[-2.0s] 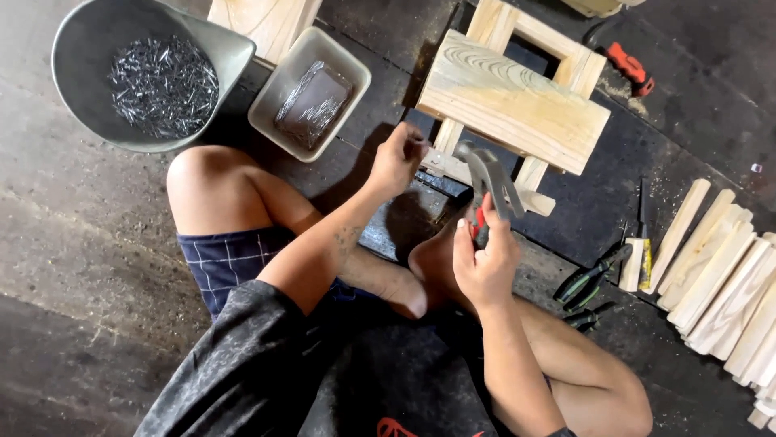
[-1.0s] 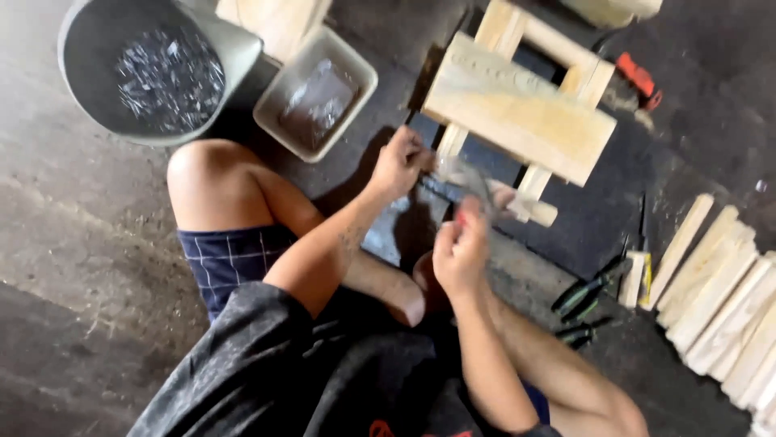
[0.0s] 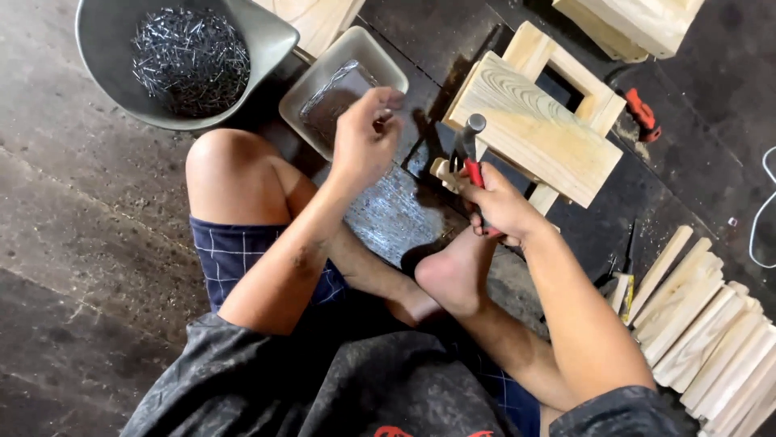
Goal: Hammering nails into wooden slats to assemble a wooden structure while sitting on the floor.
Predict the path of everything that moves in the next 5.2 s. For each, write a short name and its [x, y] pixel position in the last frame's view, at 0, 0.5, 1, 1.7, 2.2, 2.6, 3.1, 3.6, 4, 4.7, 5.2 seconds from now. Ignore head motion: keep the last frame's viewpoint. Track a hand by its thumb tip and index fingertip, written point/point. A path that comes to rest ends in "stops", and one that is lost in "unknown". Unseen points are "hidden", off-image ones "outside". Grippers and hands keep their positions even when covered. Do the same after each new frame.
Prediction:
claw hammer with red and black handle: [474, 170] [477, 173] [503, 185] [473, 189] [492, 201] [480, 267] [503, 236] [495, 270] [508, 277] [503, 233] [493, 223]
left hand: [397, 119]/[400, 95] [456, 129]/[441, 80] [508, 151]/[508, 151] [414, 143]/[416, 120] [196, 80]/[206, 82] [210, 84]/[209, 89] [184, 71]/[203, 49] [463, 172]/[459, 161] [463, 173]/[455, 168] [449, 183]/[451, 169] [446, 183]/[456, 169]
right hand: [459, 188]/[461, 179] [472, 193]/[475, 194] [504, 220]/[495, 201] [473, 208]/[470, 208] [505, 227]/[506, 223] [490, 276]/[494, 283] [467, 248]/[477, 250] [463, 273]/[472, 273] [477, 278]/[483, 280] [480, 250]/[508, 219] [472, 238]/[484, 215]

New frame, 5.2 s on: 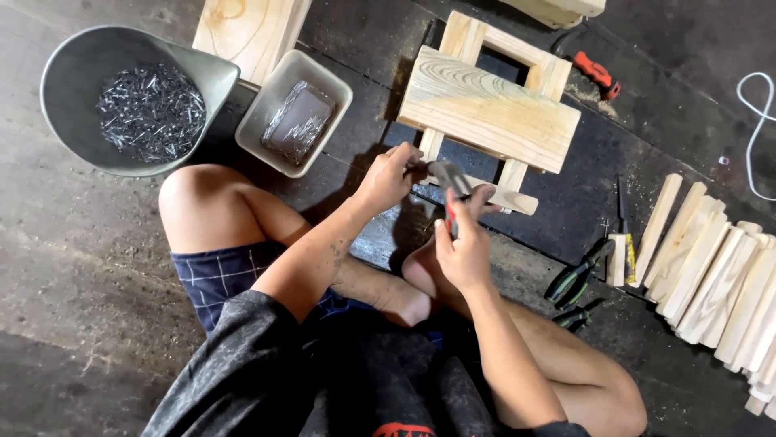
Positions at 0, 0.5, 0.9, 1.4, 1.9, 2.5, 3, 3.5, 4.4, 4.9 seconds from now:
claw hammer with red and black handle: [452, 202] [470, 200] [472, 191] [452, 185] [448, 191] [438, 188] [515, 262] [524, 287] [510, 305] [513, 295]
left hand: [412, 176]/[416, 160] [410, 150]/[405, 137] [405, 153]/[405, 140] [408, 152]/[404, 142] [407, 148]/[402, 138] [406, 155]/[402, 144] [309, 137]/[306, 126] [421, 150]/[440, 127] unknown
right hand: [436, 221]/[441, 195] [455, 214]/[473, 192] [448, 209]/[473, 184] [439, 205]/[450, 183] [437, 207]/[452, 194] [436, 214]/[443, 196] [494, 279]/[509, 266] [510, 298]/[519, 286] [493, 316]/[520, 300] unknown

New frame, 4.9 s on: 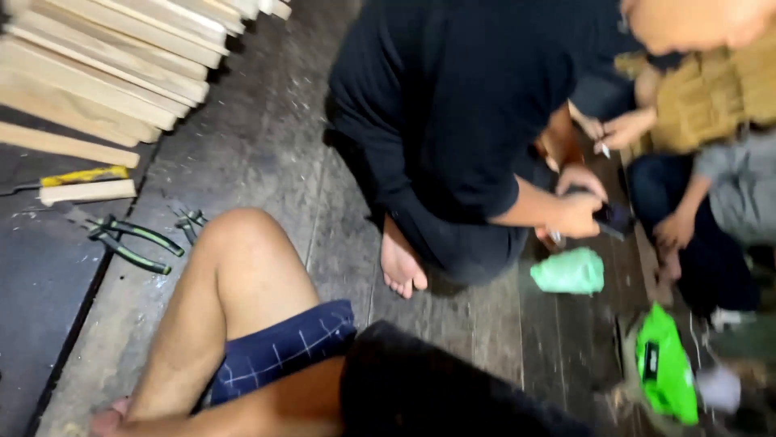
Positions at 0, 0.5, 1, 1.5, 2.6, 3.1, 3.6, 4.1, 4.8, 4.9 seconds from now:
claw hammer with red and black handle: [118, 397] [114, 379] [110, 363] [92, 381] [82, 386] [29, 390] outside outside outside outside

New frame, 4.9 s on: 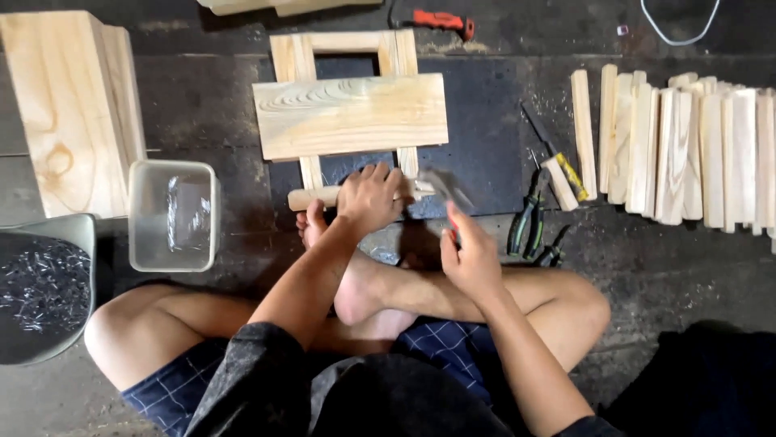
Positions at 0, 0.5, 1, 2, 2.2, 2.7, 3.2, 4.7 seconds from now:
claw hammer with red and black handle: [450, 206] [466, 204] [449, 207] [441, 205] [436, 213] [441, 205] [449, 216] [491, 220]
wooden frame assembly with board and slat: [350, 118] [351, 113] [352, 113] [356, 112] [352, 116] [350, 108] [351, 120] [412, 108]
left hand: [410, 197]/[395, 179] [414, 196]/[393, 180] [415, 196]/[394, 180] [412, 195]/[393, 179] [412, 199]/[393, 181] [411, 195]/[394, 176] [399, 183]/[397, 166] unknown
right hand: [444, 231]/[445, 205] [449, 227]/[462, 205] [444, 232]/[450, 210] [442, 230]/[445, 215] [439, 237]/[443, 219] [441, 231]/[442, 206] [439, 231]/[445, 210] [477, 230]/[497, 208]

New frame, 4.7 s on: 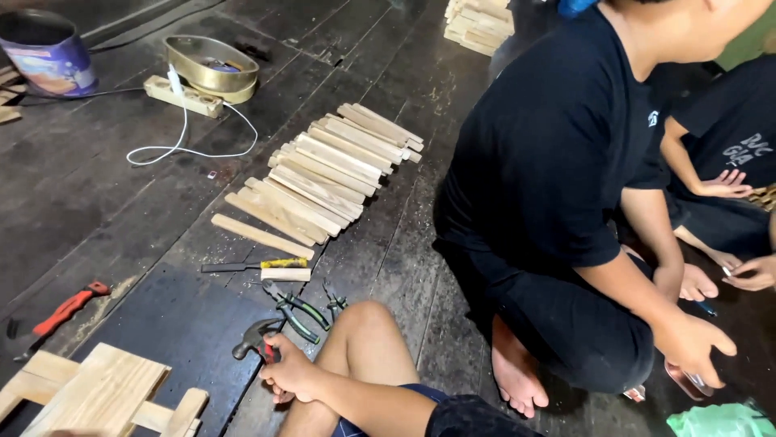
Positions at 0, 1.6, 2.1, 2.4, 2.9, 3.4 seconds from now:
claw hammer with red and black handle: [268, 352] [266, 354] [268, 368] stops
wooden frame assembly with board and slat: [97, 395] [4, 418] outside outside outside outside
right hand: [262, 374]/[262, 342] [260, 366]/[264, 368] outside outside outside outside

